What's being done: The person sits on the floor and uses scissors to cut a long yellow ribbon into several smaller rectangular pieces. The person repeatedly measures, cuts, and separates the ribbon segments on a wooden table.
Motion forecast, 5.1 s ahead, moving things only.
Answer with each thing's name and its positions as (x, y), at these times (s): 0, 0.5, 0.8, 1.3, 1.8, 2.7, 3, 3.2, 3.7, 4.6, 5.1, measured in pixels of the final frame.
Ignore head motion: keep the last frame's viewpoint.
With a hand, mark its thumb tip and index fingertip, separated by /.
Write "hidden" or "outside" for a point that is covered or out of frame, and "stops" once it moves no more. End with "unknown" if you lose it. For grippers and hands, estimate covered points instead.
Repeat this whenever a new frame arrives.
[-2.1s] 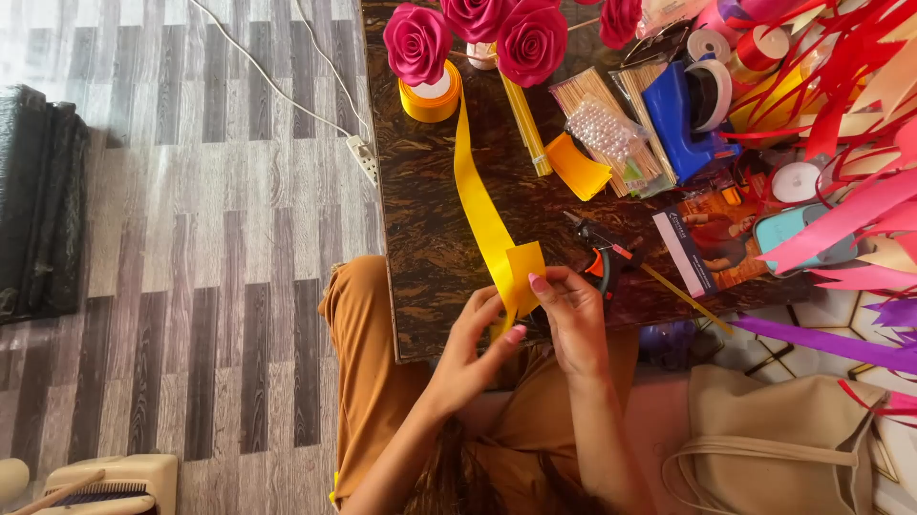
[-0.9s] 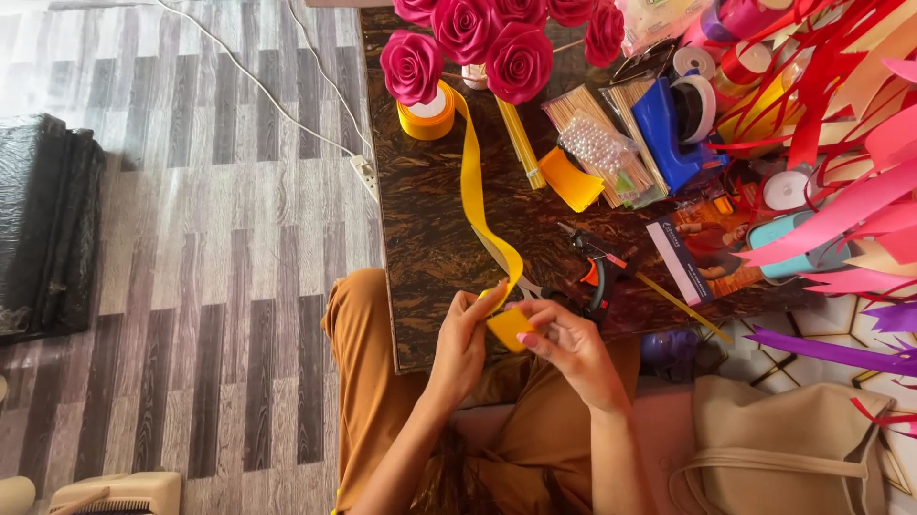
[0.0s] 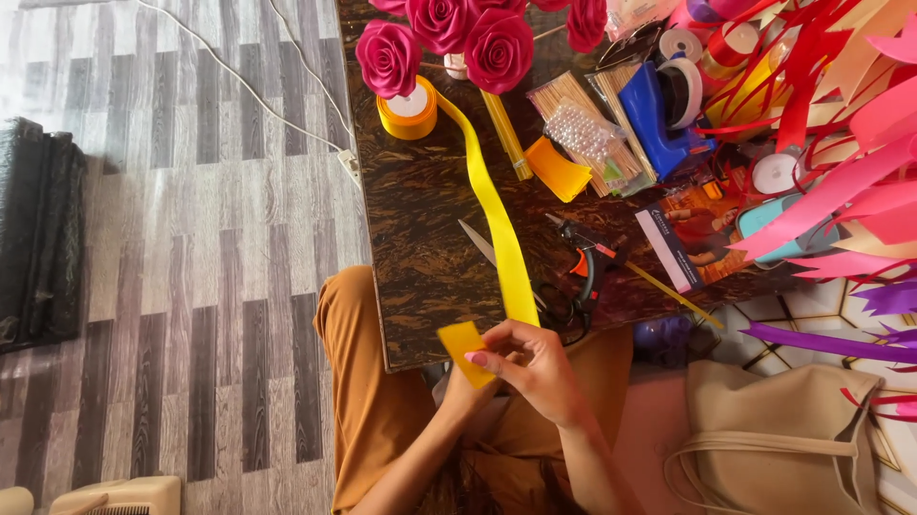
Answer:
long yellow satin ribbon: (496, 217) (475, 223) (469, 219) (462, 208) (460, 209) (452, 211) (454, 215) (451, 215) (447, 218) (458, 216) (457, 222)
short rectangular yellow ribbon pieces: (468, 353) (516, 297) (507, 283) (489, 281) (487, 277) (481, 303) (482, 311) (481, 314) (474, 311) stops
left hand: (501, 337)/(493, 321) (501, 295)/(504, 296) (498, 283)/(503, 283) (497, 295)/(492, 272) (495, 297)/(491, 266) (478, 273)/(483, 274) (476, 279)/(483, 286) (474, 284)/(482, 289) (465, 278)/(476, 287) (468, 275)/(481, 273) (471, 283)/(481, 281)
right hand: (470, 358)/(477, 346) (515, 297)/(525, 294) (498, 276)/(511, 271) (500, 267)/(490, 272) (496, 269)/(492, 274) (484, 301)/(492, 309) (485, 308)/(493, 319) (483, 312)/(493, 323) (479, 323)/(484, 329) (474, 329)/(479, 330) (494, 321)/(492, 309)

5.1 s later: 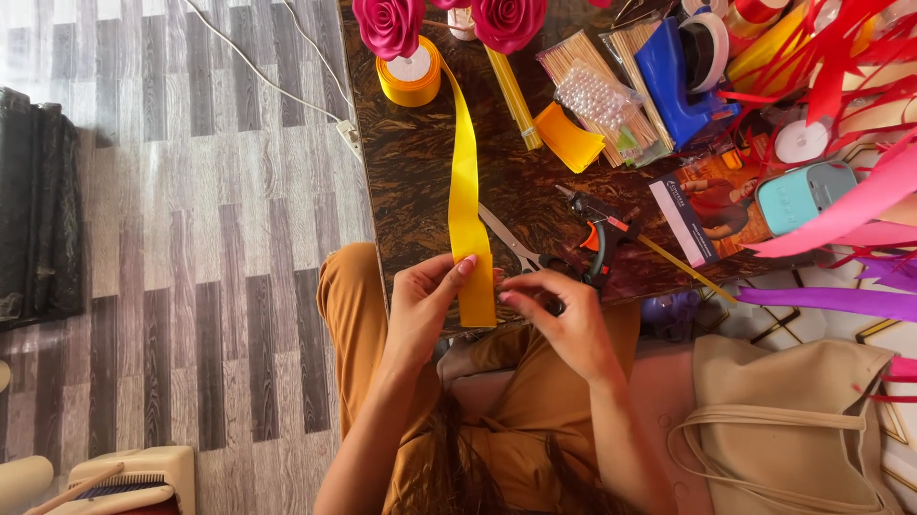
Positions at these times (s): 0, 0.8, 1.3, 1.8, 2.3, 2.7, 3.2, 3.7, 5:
long yellow satin ribbon: (464, 193) (439, 214) (451, 210) (470, 192) (484, 206) (484, 203) (484, 198) (484, 199) (496, 221)
short rectangular yellow ribbon pieces: (476, 286) (432, 334) (444, 317) (435, 311) (450, 303) (460, 312) (466, 297) (450, 293) (450, 339)
black-handled scissors: (526, 257) (526, 257) (527, 297) (538, 267) (519, 255) (517, 255) (533, 252) (541, 277) (506, 365)
left hand: (479, 259)/(489, 255) (440, 314)/(449, 313) (449, 299)/(460, 297) (447, 288)/(457, 290) (455, 278)/(465, 276) (470, 282)/(479, 280) (468, 281)/(476, 274) (458, 278)/(460, 276) (465, 320)/(456, 335)
right hand: (503, 297)/(501, 285) (543, 305)/(561, 293) (553, 338)/(566, 313) (508, 321)/(501, 305) (478, 293)/(480, 281) (474, 292)/(482, 285) (483, 279)/(492, 279) (496, 337)/(498, 318) (539, 400)/(542, 418)

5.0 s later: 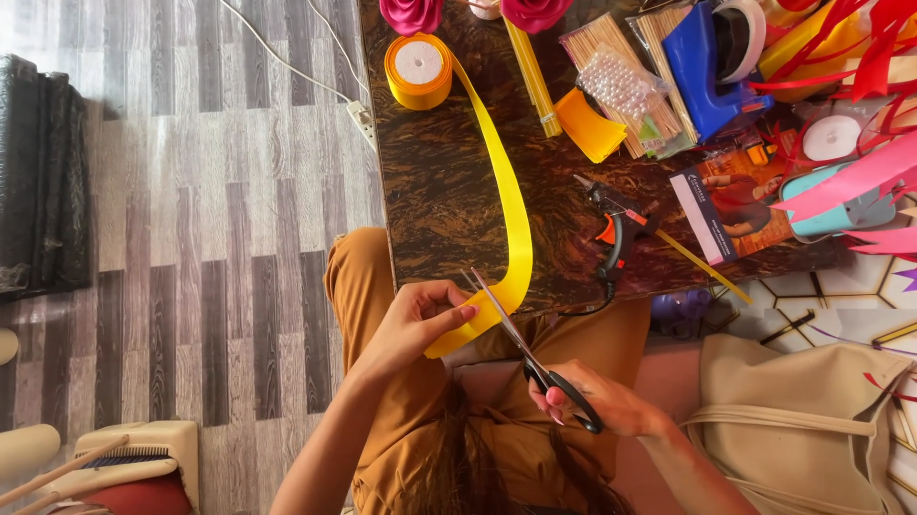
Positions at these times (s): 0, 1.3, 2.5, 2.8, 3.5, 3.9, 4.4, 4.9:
long yellow satin ribbon: (513, 207) (514, 207) (515, 201) (513, 201) (513, 203) (513, 202) (512, 200) (510, 189)
short rectangular yellow ribbon pieces: (461, 326) (467, 322) (470, 308) (469, 309) (472, 308) (473, 307) (466, 300) (395, 283)
black-handled scissors: (529, 356) (534, 354) (536, 346) (533, 343) (533, 341) (532, 334) (521, 322) (452, 250)
left hand: (477, 308)/(467, 323) (482, 305)/(470, 318) (481, 294)/(465, 308) (481, 295)/(467, 307) (483, 294)/(468, 306) (485, 293)/(471, 305) (478, 285)/(464, 300) (391, 270)/(392, 279)
right hand: (551, 392)/(550, 410) (559, 397)/(555, 409) (545, 385)/(560, 405) (546, 384)/(555, 398) (544, 382)/(558, 399) (543, 374)/(556, 393) (526, 364)/(554, 384) (462, 288)/(485, 271)

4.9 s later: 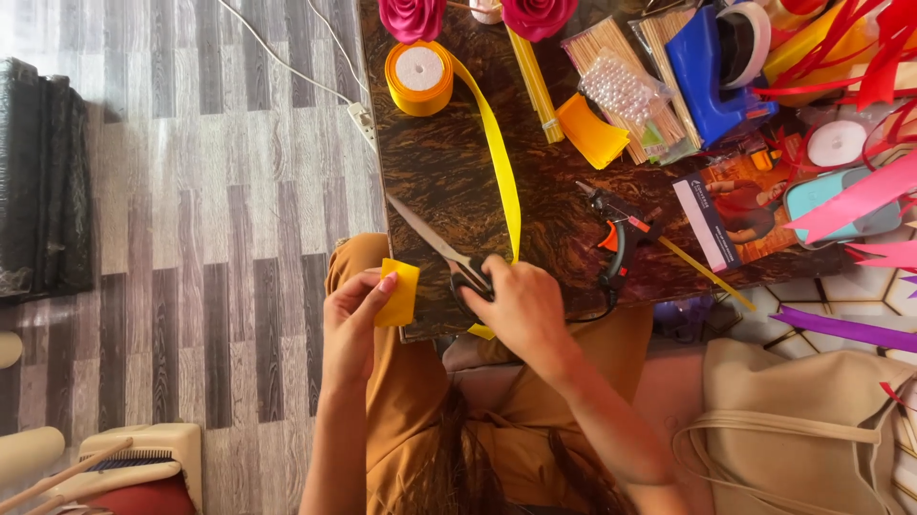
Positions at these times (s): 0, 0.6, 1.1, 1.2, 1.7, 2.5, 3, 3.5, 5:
long yellow satin ribbon: (509, 193) (509, 193) (509, 193) (509, 193) (509, 193) (499, 198) (516, 200) (513, 205) (516, 222)
short rectangular yellow ribbon pieces: (397, 292) (452, 289) (484, 296) (484, 296) (512, 292) (574, 283) (526, 258) (525, 266) (536, 321)
left hand: (393, 279)/(394, 288) (443, 275)/(452, 284) (476, 278)/(487, 279) (476, 279)/(487, 279) (492, 291)/(488, 271) (521, 288)/(528, 282) (570, 340)/(560, 318) (538, 320)/(542, 318) (532, 325)/(540, 311)
right hand: (464, 296)/(488, 278) (471, 294)/(458, 290) (497, 297)/(494, 299) (497, 297)/(494, 299) (519, 297)/(521, 301) (573, 283)/(575, 286) (529, 251)/(528, 251) (532, 262)/(530, 260) (545, 318)/(545, 318)

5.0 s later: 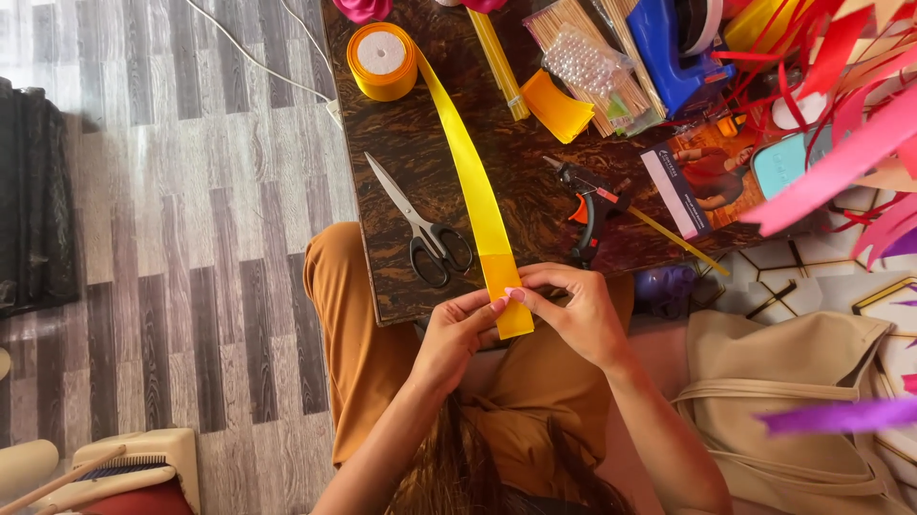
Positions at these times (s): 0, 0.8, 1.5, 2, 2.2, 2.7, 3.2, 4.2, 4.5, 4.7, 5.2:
long yellow satin ribbon: (480, 197) (479, 196) (475, 198) (472, 198) (472, 199) (474, 198) (473, 195) (473, 177) (451, 175) (430, 186) (423, 232)
short rectangular yellow ribbon pieces: (506, 295) (506, 294) (507, 296) (505, 302) (506, 302) (508, 305) (514, 333) (517, 320) (499, 300) (490, 301) (470, 339)
black-handled scissors: (420, 226) (420, 226) (420, 226) (420, 226) (420, 226) (420, 226) (420, 226) (429, 216) (390, 222) (428, 218) (582, 283)
left hand: (503, 299)/(513, 287) (503, 298)/(510, 285) (507, 304)/(508, 291) (507, 309)/(510, 294) (505, 310)/(510, 294) (500, 290)/(515, 289) (503, 300)/(512, 305) (509, 293)/(519, 296) (496, 288)/(504, 293) (486, 287)/(495, 291) (468, 322)/(481, 333)
right hand: (513, 290)/(513, 291) (510, 290)/(514, 290) (516, 290)/(516, 267) (507, 273)/(500, 280) (506, 276)/(503, 282) (506, 279)/(504, 284) (449, 258)/(456, 243) (448, 242)/(465, 225) (424, 245)/(428, 236) (449, 255)/(421, 239) (602, 349)/(609, 318)

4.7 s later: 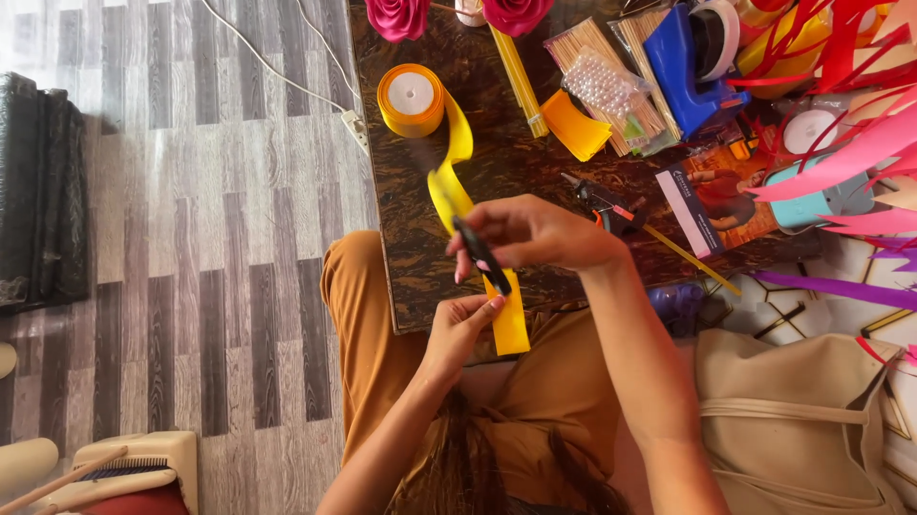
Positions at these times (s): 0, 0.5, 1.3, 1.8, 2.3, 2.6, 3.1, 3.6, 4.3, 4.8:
long yellow satin ribbon: (451, 197) (445, 241) (464, 248) (458, 252) (457, 256) (453, 257) (450, 259) (445, 259) (454, 217) (454, 217)
short rectangular yellow ribbon pieces: (507, 312) (489, 349) (451, 389) (446, 393) (447, 397) (444, 399) (441, 400) (437, 402) (442, 403) (436, 331)
black-handled scissors: (461, 229) (601, 297) (523, 356) (516, 361) (514, 361) (517, 361) (517, 362) (503, 362) (491, 358) (553, 250)
left hand: (504, 298)/(511, 302) (487, 331)/(499, 343) (454, 366)/(465, 372) (447, 370)/(460, 376) (445, 374)/(457, 378) (445, 376)/(459, 380) (442, 378)/(455, 383) (440, 379)/(453, 383) (432, 382)/(443, 389) (425, 325)/(433, 326)
right hand: (481, 265)/(451, 249) (620, 362)/(626, 332) (537, 378)/(563, 371) (530, 385)/(561, 376) (526, 385)/(560, 374) (531, 387)/(566, 378) (532, 387)/(568, 378) (517, 386)/(551, 376) (507, 383)/(540, 376) (553, 281)/(578, 279)

